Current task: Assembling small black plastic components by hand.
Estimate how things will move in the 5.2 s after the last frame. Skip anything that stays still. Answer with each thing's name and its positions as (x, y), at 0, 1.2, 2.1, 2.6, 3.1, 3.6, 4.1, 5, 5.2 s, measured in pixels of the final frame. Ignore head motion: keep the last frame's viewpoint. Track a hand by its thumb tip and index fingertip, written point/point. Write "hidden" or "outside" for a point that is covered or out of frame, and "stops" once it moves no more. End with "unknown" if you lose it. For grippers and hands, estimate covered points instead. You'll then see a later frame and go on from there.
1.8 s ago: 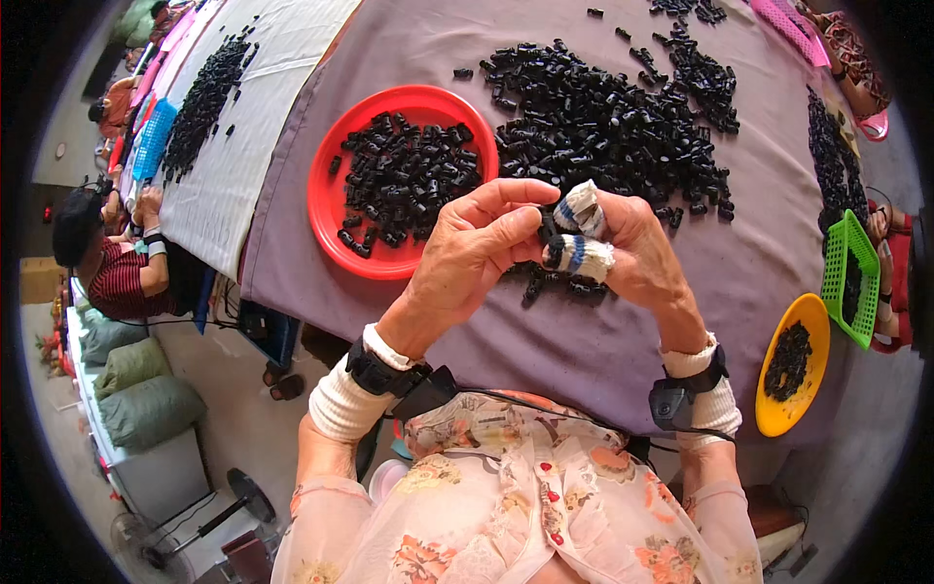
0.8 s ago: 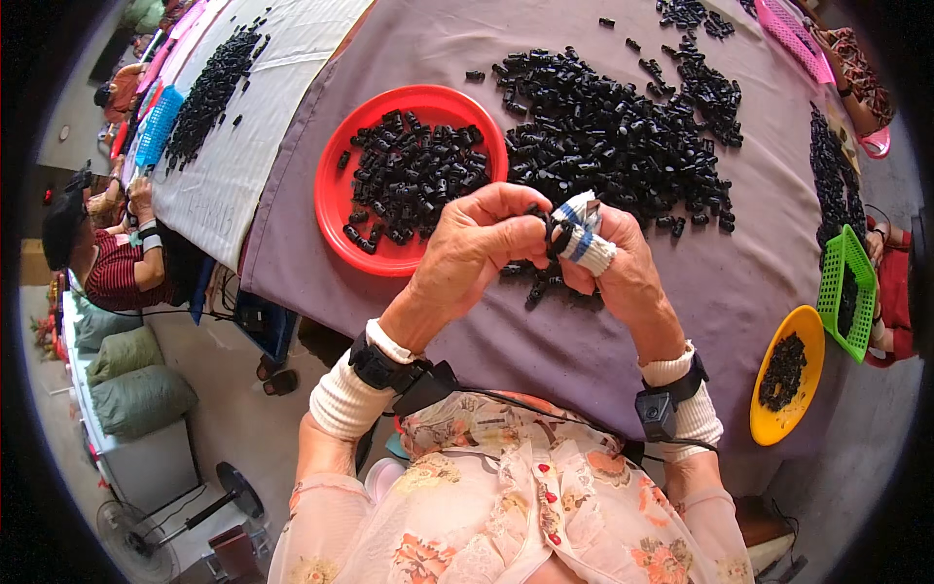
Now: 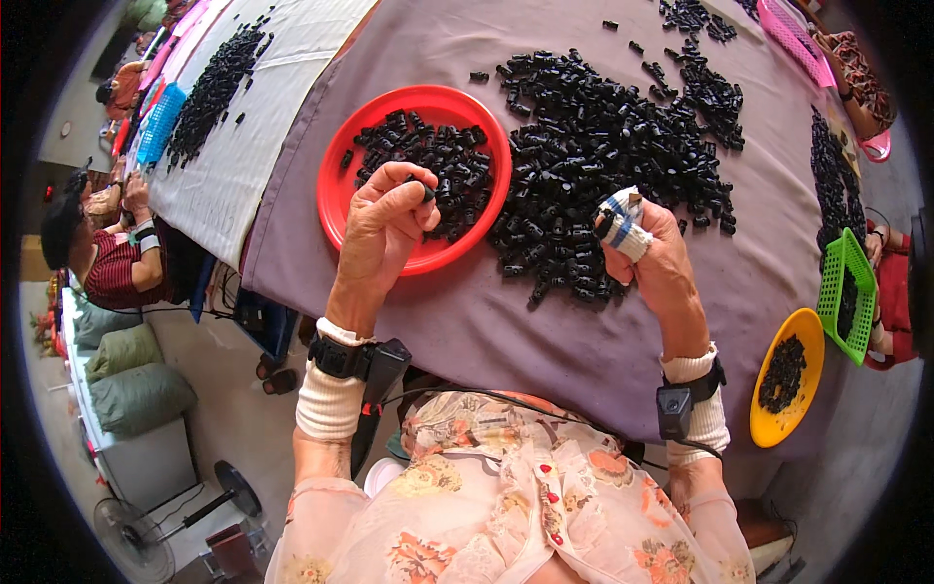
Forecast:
small black plastic component: hidden hidden (568, 225) (570, 239) stops
left hand: (409, 185)/(412, 169) (538, 236)/(543, 222) (547, 212)/(566, 195) (550, 221)/(573, 205) (555, 221)/(574, 210) (562, 228)/(575, 218) (559, 222)/(580, 212) (557, 228)/(572, 220) (556, 224)/(572, 215)
right hand: (604, 221)/(600, 226) (607, 232)/(611, 241) (570, 268)/(584, 242) (564, 272)/(582, 244) (561, 275)/(581, 246) (556, 277)/(575, 254) (565, 278)/(587, 253) (558, 279)/(579, 248) (556, 279)/(575, 249)

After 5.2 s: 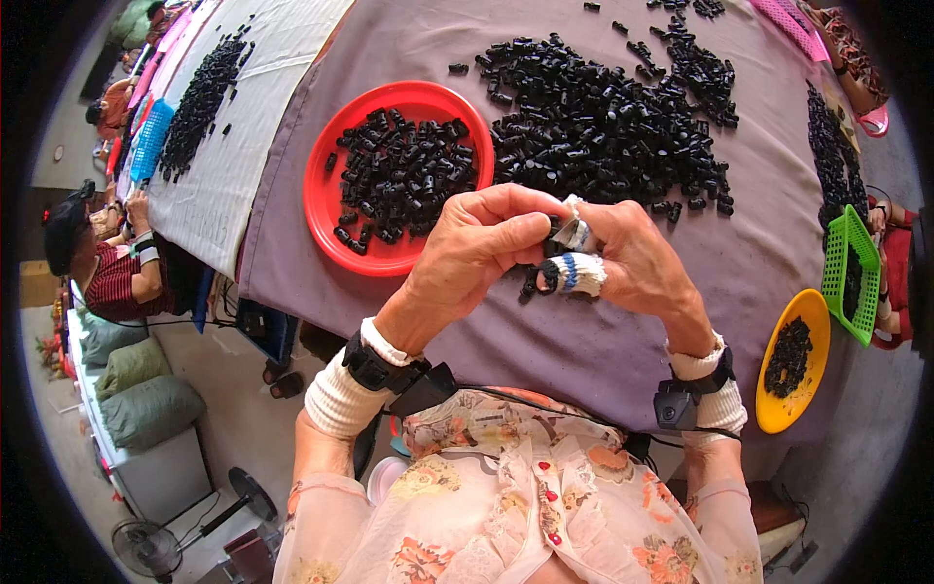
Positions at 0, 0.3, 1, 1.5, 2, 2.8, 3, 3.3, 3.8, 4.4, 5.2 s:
small black plastic component: (555, 237) (558, 237) (561, 239) (567, 234) (568, 234) (563, 219) (567, 225) (565, 225) (547, 221) hidden hidden
left hand: (540, 216)/(558, 205) (535, 214)/(559, 200) (542, 221)/(562, 207) (547, 213)/(567, 199) (551, 213)/(568, 200) (558, 216)/(568, 195) (559, 209)/(567, 194) (553, 217)/(561, 198) (530, 202)/(540, 183) (533, 260)/(528, 241) (533, 248)/(532, 233)
right hand: (544, 272)/(564, 240) (548, 274)/(578, 242) (549, 277)/(579, 243) (557, 271)/(582, 238) (554, 274)/(587, 237) (565, 258)/(592, 227) (565, 254)/(588, 227) (560, 255)/(584, 226) (560, 244)/(577, 224) (611, 212)/(622, 212) (591, 235)/(600, 231)

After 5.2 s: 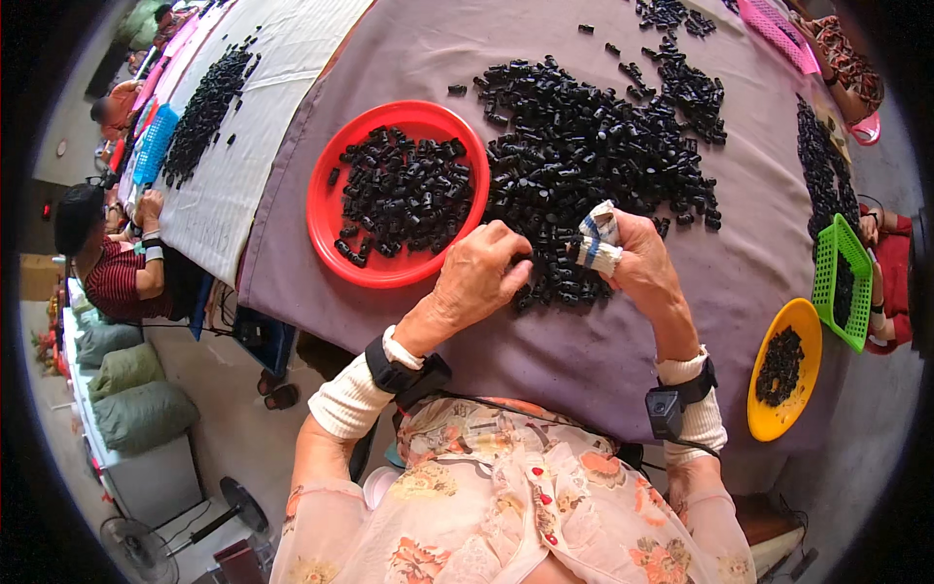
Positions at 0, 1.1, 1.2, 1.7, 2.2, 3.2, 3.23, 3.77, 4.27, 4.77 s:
left hand: (525, 263)/(524, 249) (550, 225)/(555, 200) (549, 225)/(555, 199) (554, 221)/(558, 197) (543, 216)/(556, 194) (545, 208)/(569, 199) (545, 208)/(569, 199) (546, 212)/(565, 204) (544, 205)/(563, 201) (548, 214)/(562, 206)
right hand: (581, 250)/(588, 246) (581, 238)/(586, 213) (582, 238)/(587, 214) (571, 250)/(582, 221) (566, 250)/(576, 228) (559, 267)/(581, 235) (559, 268)/(581, 236) (554, 263)/(570, 240) (552, 265)/(572, 242) (553, 272)/(575, 241)

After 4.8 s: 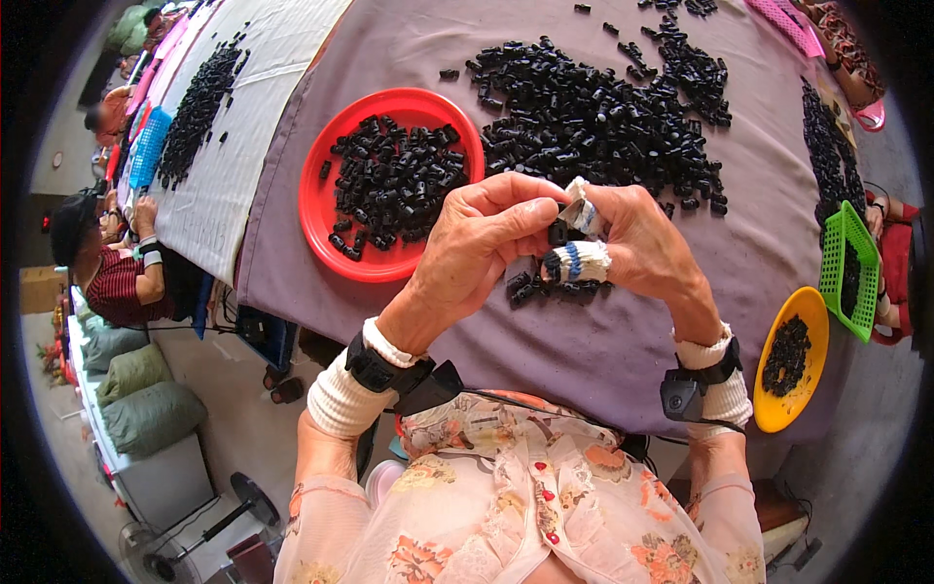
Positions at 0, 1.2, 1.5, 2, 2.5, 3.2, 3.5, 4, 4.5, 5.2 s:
small black plastic component: (558, 229) (556, 213) (555, 211) (532, 212) hidden hidden hidden hidden hidden hidden
small black plastic component: hidden hidden hidden hidden hidden hidden (530, 201) (539, 214) (562, 213) (542, 206)
left hand: (542, 203)/(557, 194) (547, 208)/(557, 195) (539, 207)/(555, 190) (518, 209)/(535, 178) (413, 176)/(422, 152) (523, 238)/(523, 226) (511, 192)/(522, 182) (534, 215)/(539, 207) (536, 214)/(546, 207) (521, 198)/(536, 179)
right hand: (549, 264)/(573, 229) (554, 247)/(573, 223) (555, 238)/(573, 216) (541, 236)/(560, 208) (552, 225)/(570, 203) (569, 233)/(581, 220) (563, 237)/(573, 219) (571, 224)/(572, 203) (570, 225)/(572, 202) (552, 232)/(565, 207)

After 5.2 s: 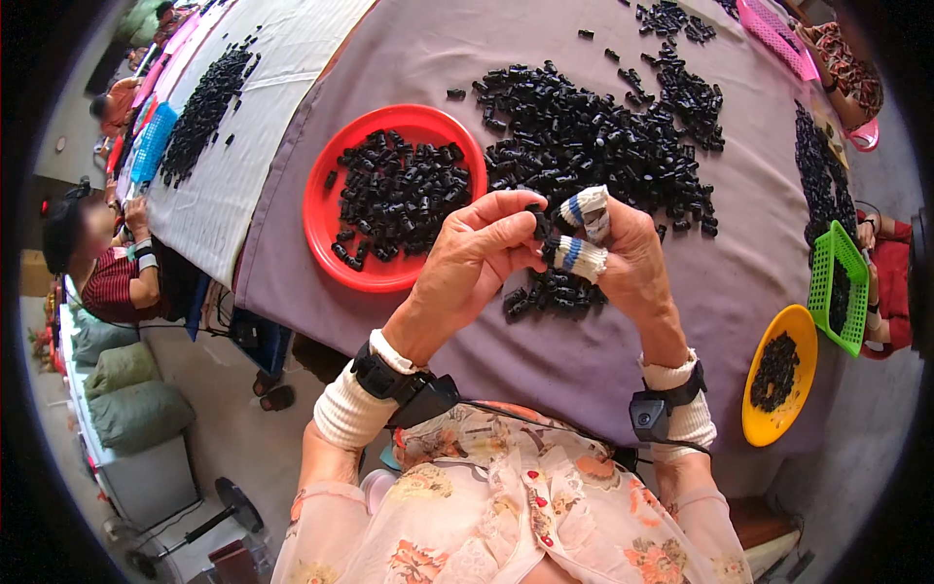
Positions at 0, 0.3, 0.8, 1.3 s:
right hand: (551, 248)/(563, 225) (542, 261)/(558, 238) (543, 267)/(560, 241) (546, 271)/(560, 245)

